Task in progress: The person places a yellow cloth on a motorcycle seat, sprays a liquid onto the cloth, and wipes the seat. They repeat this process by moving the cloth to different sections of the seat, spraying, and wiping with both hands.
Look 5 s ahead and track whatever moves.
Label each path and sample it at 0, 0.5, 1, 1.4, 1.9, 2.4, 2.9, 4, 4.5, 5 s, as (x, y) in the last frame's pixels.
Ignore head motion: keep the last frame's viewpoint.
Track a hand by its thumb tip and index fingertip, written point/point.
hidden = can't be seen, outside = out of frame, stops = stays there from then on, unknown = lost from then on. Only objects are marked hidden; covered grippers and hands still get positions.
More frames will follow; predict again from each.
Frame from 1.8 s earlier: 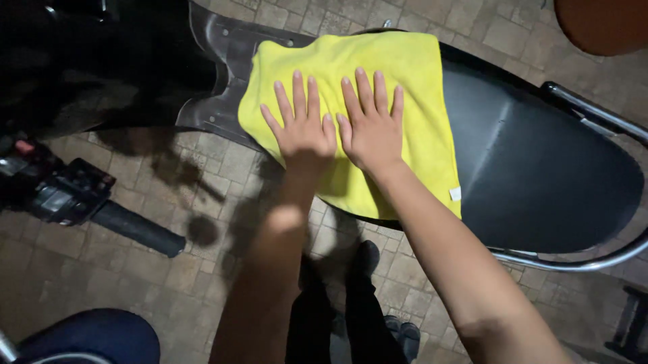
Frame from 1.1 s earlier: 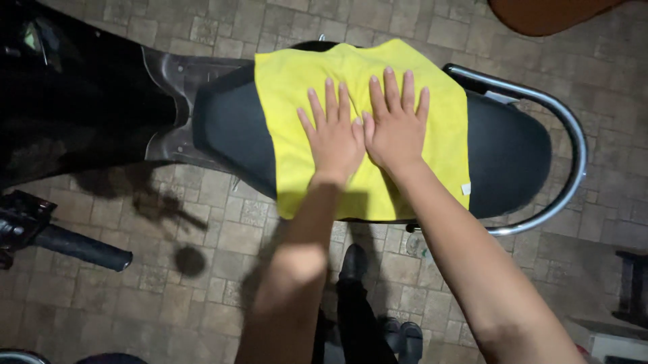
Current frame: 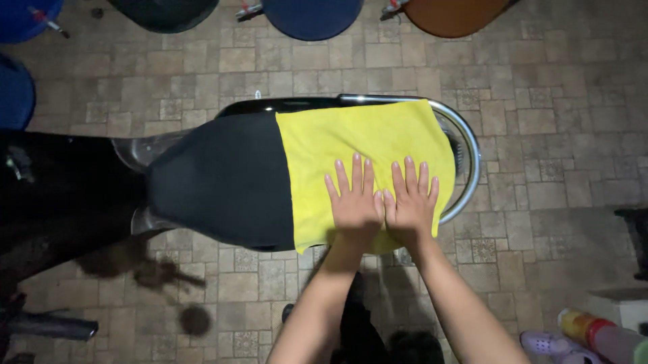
yellow cloth: (364, 174) (367, 161) (367, 167) (373, 173) (357, 166) (348, 141) (353, 133) (379, 178) (380, 192) (361, 212)
left hand: (380, 193)/(369, 162) (380, 144)/(372, 111) (382, 165)/(375, 134) (375, 202)/(371, 169) (349, 170)/(334, 141) (343, 114)/(329, 89) (363, 96)/(354, 84) (413, 193)/(421, 166) (397, 229)/(415, 206) (376, 258)/(394, 241)
right hand: (385, 192)/(395, 165) (385, 144)/(391, 115) (388, 167)/(399, 139) (382, 203)/(394, 176) (355, 171)/(356, 142) (349, 115)/(353, 93) (369, 94)/(372, 85) (410, 199)/(431, 183) (388, 225)/(410, 217) (352, 244)/(379, 241)

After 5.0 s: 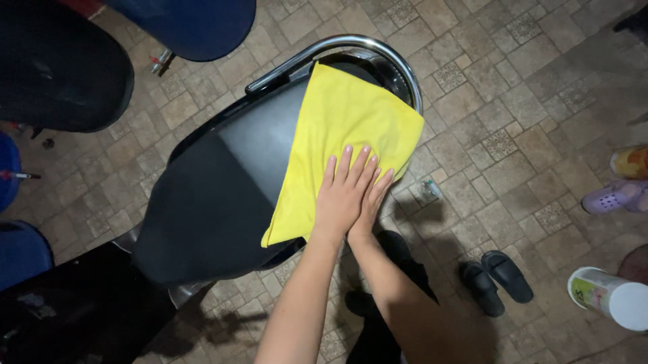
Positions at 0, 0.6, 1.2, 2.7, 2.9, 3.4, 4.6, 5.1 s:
yellow cloth: (339, 150) (340, 138) (333, 131) (283, 168) (288, 161) (295, 152) (284, 166) (278, 187)
left hand: (372, 183)/(378, 157) (370, 153)/(371, 118) (340, 115)/(319, 85) (270, 198)/(236, 181) (271, 182)/(239, 161) (299, 165)/(272, 141) (280, 181)/(253, 156) (278, 209)/(253, 188)
right hand: (355, 185)/(378, 167) (383, 136)/(395, 105) (349, 98)/(335, 63) (270, 185)/(258, 153) (274, 165)/(263, 133) (302, 151)/(293, 119) (306, 142)/(304, 113) (291, 192)/(291, 162)

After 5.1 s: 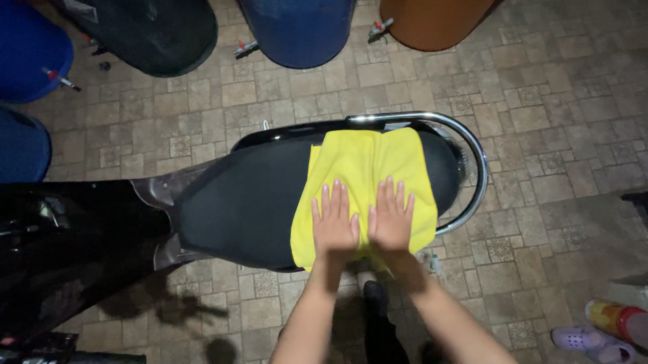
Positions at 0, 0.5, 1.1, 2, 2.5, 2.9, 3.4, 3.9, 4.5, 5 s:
yellow cloth: (364, 197) (342, 176) (345, 175) (256, 183) (231, 181) (247, 176) (295, 174) (313, 180) (341, 199) (354, 215)
left hand: (358, 214)/(345, 187) (323, 169)/(305, 144) (338, 180)/(328, 150) (243, 205)/(224, 183) (211, 183)/(188, 166) (238, 169)/(217, 149) (296, 173)/(279, 149) (315, 181)/(294, 155) (342, 219)/(329, 191) (335, 231)/(332, 209)
right hand: (372, 206)/(382, 183) (340, 162)/(351, 134) (347, 172)/(358, 147) (250, 201)/(254, 174) (218, 173)/(218, 149) (238, 162)/(240, 138) (296, 162)/(300, 135) (325, 177)/(330, 149) (361, 207)/(371, 178) (389, 206)/(394, 193)

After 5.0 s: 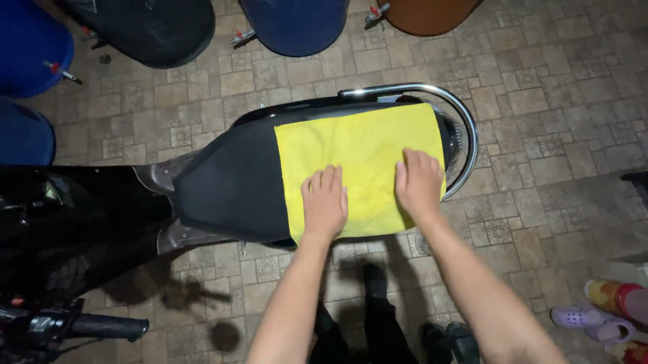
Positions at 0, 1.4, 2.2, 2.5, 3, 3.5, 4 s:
yellow cloth: (362, 174) (359, 182) (371, 198) (381, 198) (388, 208) (410, 187) (433, 152)
left hand: (344, 188)/(341, 168) (308, 150)/(307, 139) (334, 164)/(332, 166) (346, 171)/(349, 169) (328, 174)/(326, 172) (328, 151)/(318, 150) (339, 113)/(349, 113)
right hand: (398, 164)/(402, 152) (406, 132)/(409, 130) (402, 163)/(411, 160) (404, 168)/(416, 163) (442, 164)/(443, 151) (498, 132)/(505, 126) (542, 79)/(544, 67)

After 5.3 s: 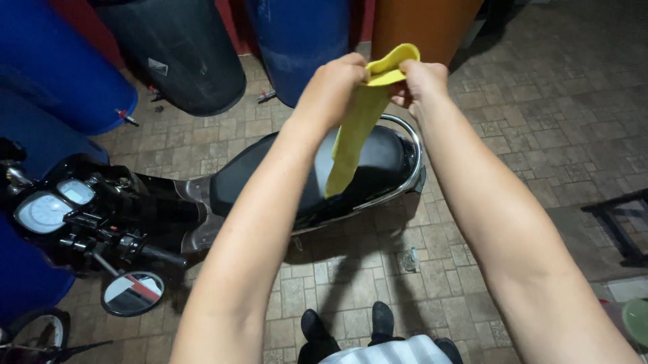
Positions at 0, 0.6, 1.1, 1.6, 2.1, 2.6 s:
yellow cloth: (361, 116) (352, 107) (349, 104) (358, 136) (328, 153) (334, 136)
left hand: (355, 93)/(367, 86) (296, 82)/(310, 61) (298, 63)/(298, 66) (348, 76)/(323, 93) (300, 151)/(298, 140) (305, 125)/(315, 114)
right hand: (401, 70)/(400, 69) (392, 81)/(384, 59) (398, 67)/(388, 54) (377, 67)/(384, 84) (387, 130)/(387, 126) (349, 140)/(349, 117)

